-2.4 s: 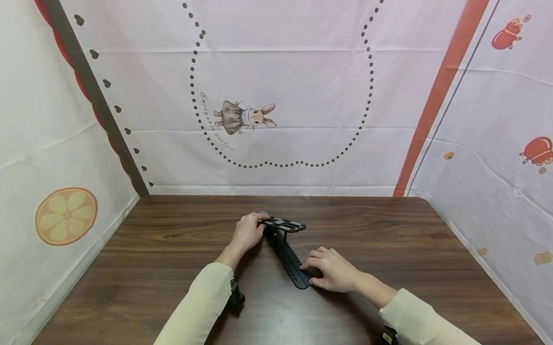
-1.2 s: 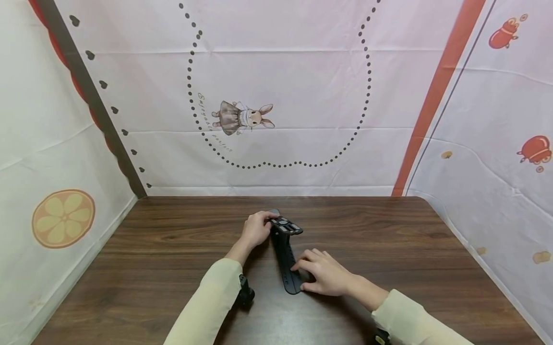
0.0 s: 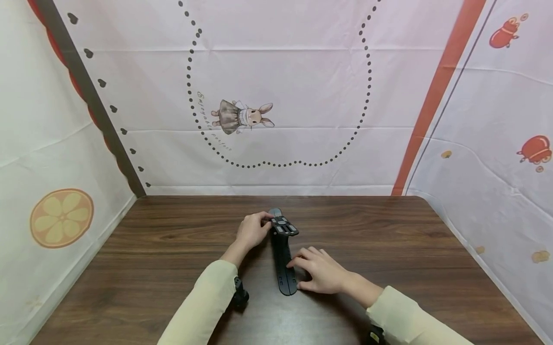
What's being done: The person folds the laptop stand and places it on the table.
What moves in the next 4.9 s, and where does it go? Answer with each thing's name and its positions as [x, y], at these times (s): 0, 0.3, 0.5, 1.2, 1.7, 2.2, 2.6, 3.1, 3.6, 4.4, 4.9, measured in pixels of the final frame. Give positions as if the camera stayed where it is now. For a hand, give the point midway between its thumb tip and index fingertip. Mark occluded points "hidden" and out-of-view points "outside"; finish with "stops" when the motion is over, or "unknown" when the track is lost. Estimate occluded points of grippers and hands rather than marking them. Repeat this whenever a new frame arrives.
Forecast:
left hand: [269, 220] [271, 219] [273, 219] [274, 218] [273, 218] [270, 222] [272, 229] [275, 236] [275, 238] [276, 235] [277, 230]
right hand: [288, 279] [289, 278] [289, 277] [286, 276] [286, 274] [291, 255] [291, 243] [288, 241] [284, 239] [286, 235] [286, 232]

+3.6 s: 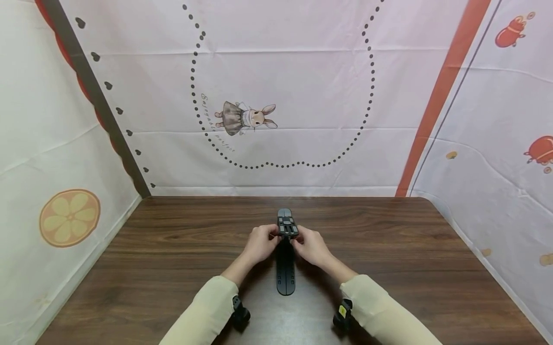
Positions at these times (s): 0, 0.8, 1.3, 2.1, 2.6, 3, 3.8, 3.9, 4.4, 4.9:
left hand: [277, 239] [279, 236] [280, 231] [279, 226] [278, 223] [277, 222] [278, 220] [277, 220] [276, 224] [276, 229]
right hand: [287, 239] [289, 236] [289, 233] [290, 230] [290, 227] [291, 225] [290, 222] [291, 222] [289, 226] [289, 230]

